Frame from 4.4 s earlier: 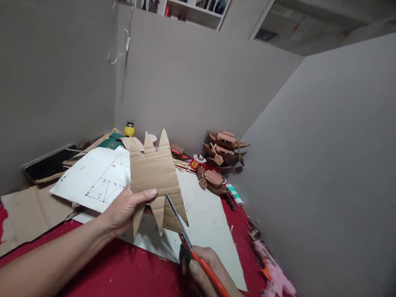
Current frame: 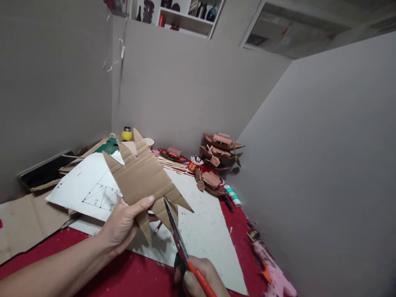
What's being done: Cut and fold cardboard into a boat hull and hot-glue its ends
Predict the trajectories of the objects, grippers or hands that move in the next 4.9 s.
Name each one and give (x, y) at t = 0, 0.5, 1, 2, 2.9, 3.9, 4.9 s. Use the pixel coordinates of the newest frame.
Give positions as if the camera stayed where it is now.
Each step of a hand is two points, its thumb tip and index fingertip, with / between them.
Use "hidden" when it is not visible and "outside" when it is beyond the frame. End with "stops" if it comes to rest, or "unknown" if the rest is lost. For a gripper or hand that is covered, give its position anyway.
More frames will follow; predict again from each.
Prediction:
brown cardboard cutout with pointed ends: (144, 183) (145, 185) (149, 190) (143, 176) (176, 223) (172, 212) (136, 166)
scissors with green and orange handles: hidden (184, 256) (184, 254) (155, 252) stops
left hand: (156, 197)/(153, 190) (157, 201)/(156, 197) (155, 204)/(155, 199) (147, 190)/(148, 183) (175, 235)/(179, 227) (175, 231)/(177, 221) (134, 173)/(136, 170)

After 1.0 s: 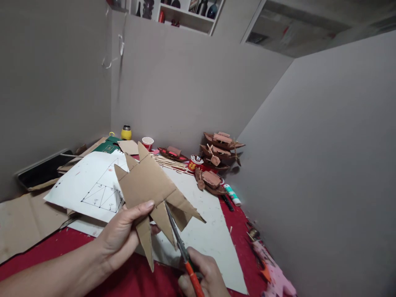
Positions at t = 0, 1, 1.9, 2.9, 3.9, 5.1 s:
brown cardboard cutout with pointed ends: (148, 190) (143, 176) (176, 223) (172, 213) (135, 165) (204, 210)
scissors with green and orange handles: (184, 254) (155, 252) stops
left hand: (155, 204)/(155, 199) (147, 190)/(148, 183) (175, 236)/(179, 227) (176, 231)/(178, 221) (133, 172)/(136, 170) outside
right hand: (177, 276)/(185, 276) (171, 267)/(169, 246) (199, 248)/(196, 243) (205, 224)/(191, 213) (186, 293)/(175, 247) (219, 229)/(210, 220)

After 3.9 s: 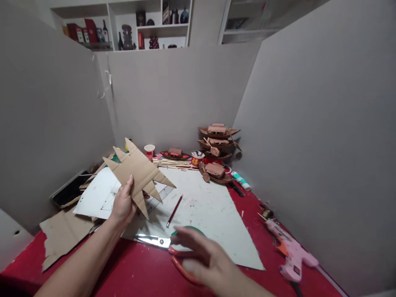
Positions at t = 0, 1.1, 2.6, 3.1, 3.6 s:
brown cardboard cutout with pointed ends: (137, 172) (202, 198) (193, 216) (190, 224) (202, 200)
left hand: (136, 177)/(139, 175) outside (161, 174)/(168, 181) (173, 205)/(175, 205) (153, 183)/(150, 161)
right hand: (189, 263)/(179, 232) (216, 211)/(210, 206) (213, 210)/(209, 216) (208, 220)/(207, 226) (233, 218)/(222, 204)

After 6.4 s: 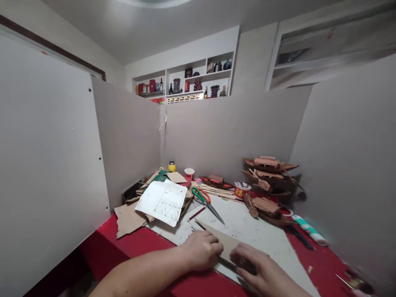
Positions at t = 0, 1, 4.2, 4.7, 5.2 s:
brown cardboard cutout with pointed ends: (226, 246) (231, 244) hidden hidden (233, 238)
right hand: (240, 266)/(235, 266) (257, 255)/(235, 240) unknown

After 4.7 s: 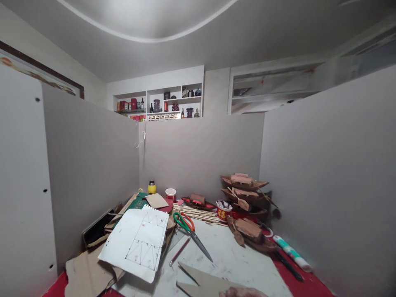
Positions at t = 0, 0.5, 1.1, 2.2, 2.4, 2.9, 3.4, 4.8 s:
brown cardboard cutout with pointed ends: hidden outside outside outside (217, 287) (222, 288) (222, 284) (223, 284)

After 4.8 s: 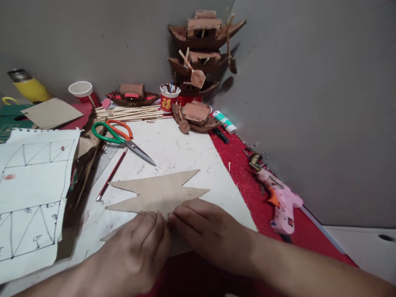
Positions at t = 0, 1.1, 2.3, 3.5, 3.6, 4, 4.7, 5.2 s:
brown cardboard cutout with pointed ends: (160, 200) (161, 195) (164, 200) (163, 200) (163, 199) (162, 215) (159, 215) (163, 216)
left hand: (159, 242)/(170, 228) (151, 218)/(154, 225) (159, 227)/(161, 240) (153, 223)/(156, 223) (137, 233)/(149, 228) (138, 278)/(151, 251) (140, 249)/(150, 245) (143, 254)/(150, 246)
right hand: (179, 227)/(173, 227) (177, 215)/(174, 218) (183, 222)/(185, 223) (185, 213)/(186, 215) (190, 212)/(192, 219) (177, 238)/(176, 241) (173, 243)/(165, 244) (200, 224)/(197, 231)

